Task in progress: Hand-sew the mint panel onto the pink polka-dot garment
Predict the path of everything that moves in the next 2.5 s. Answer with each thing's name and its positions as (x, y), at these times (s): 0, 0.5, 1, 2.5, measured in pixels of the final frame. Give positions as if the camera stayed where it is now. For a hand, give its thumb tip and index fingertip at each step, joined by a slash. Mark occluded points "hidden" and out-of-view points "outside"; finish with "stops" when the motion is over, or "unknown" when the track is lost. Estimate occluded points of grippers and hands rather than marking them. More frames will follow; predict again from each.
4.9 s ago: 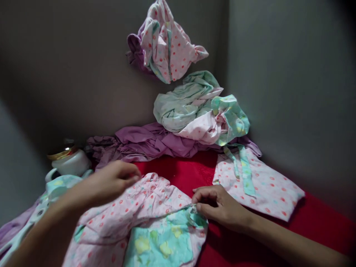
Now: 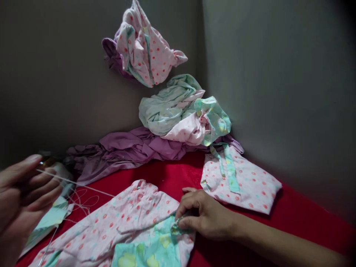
pink polka-dot garment with mint panel: (128, 230) (119, 227) (128, 223) (125, 218)
right hand: (179, 227)/(176, 223) (182, 213)/(177, 213) (182, 215)/(181, 217) (179, 216)/(180, 220)

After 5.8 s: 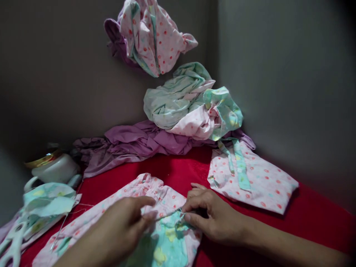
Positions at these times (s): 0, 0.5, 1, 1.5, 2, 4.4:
pink polka-dot garment with mint panel: (142, 224) (133, 222) (133, 223) (124, 220) (123, 224) (134, 219)
white sewing thread: (167, 214) (172, 216) (177, 217) (187, 219) (181, 224) (191, 220)
right hand: (186, 217)/(183, 223) (187, 221)/(183, 223) (187, 223)/(182, 223) (185, 227)/(180, 226) (184, 229)/(180, 228) (199, 230)/(194, 217)

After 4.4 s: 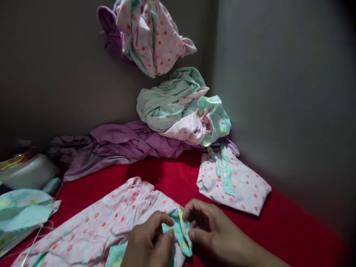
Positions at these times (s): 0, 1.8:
white sewing thread: (181, 226) (191, 248)
right hand: (188, 236)/(184, 223) outside/(201, 263)

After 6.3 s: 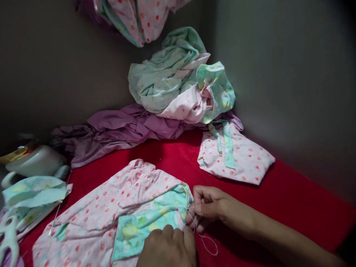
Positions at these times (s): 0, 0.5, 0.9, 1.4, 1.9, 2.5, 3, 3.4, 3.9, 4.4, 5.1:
pink polka-dot garment with mint panel: (122, 219) (131, 207) (131, 207) (131, 207) (131, 207) (131, 207) (131, 207) (131, 207) (135, 205) (133, 206) (129, 209)
white sewing thread: (199, 234) (202, 234) (202, 233) (201, 230) (195, 212) (190, 207) (192, 197) (192, 196) (170, 202) (167, 203) (154, 197)
right hand: (190, 210)/(201, 208) (191, 212)/(201, 208) (191, 212)/(201, 208) (191, 211)/(200, 208) (199, 207)/(204, 204) (210, 212)/(208, 208) (211, 200)/(217, 200) (203, 197)/(205, 192) (191, 198)/(203, 209) (194, 207)/(201, 210) (196, 207)/(201, 211)

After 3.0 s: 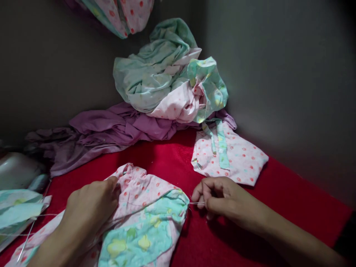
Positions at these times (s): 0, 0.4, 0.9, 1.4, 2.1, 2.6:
white sewing thread: (186, 204) (186, 203) (162, 211) (159, 213) (146, 205) hidden
left hand: (114, 186)/(112, 193) (115, 187)/(115, 192) (114, 187)/(115, 193) (110, 188)/(108, 193) (82, 174)/(81, 183) unknown
right hand: (206, 208)/(212, 207) (197, 205)/(200, 199) (184, 205)/(198, 217) (188, 215)/(196, 219) (191, 216)/(196, 220) (192, 213)/(193, 219)

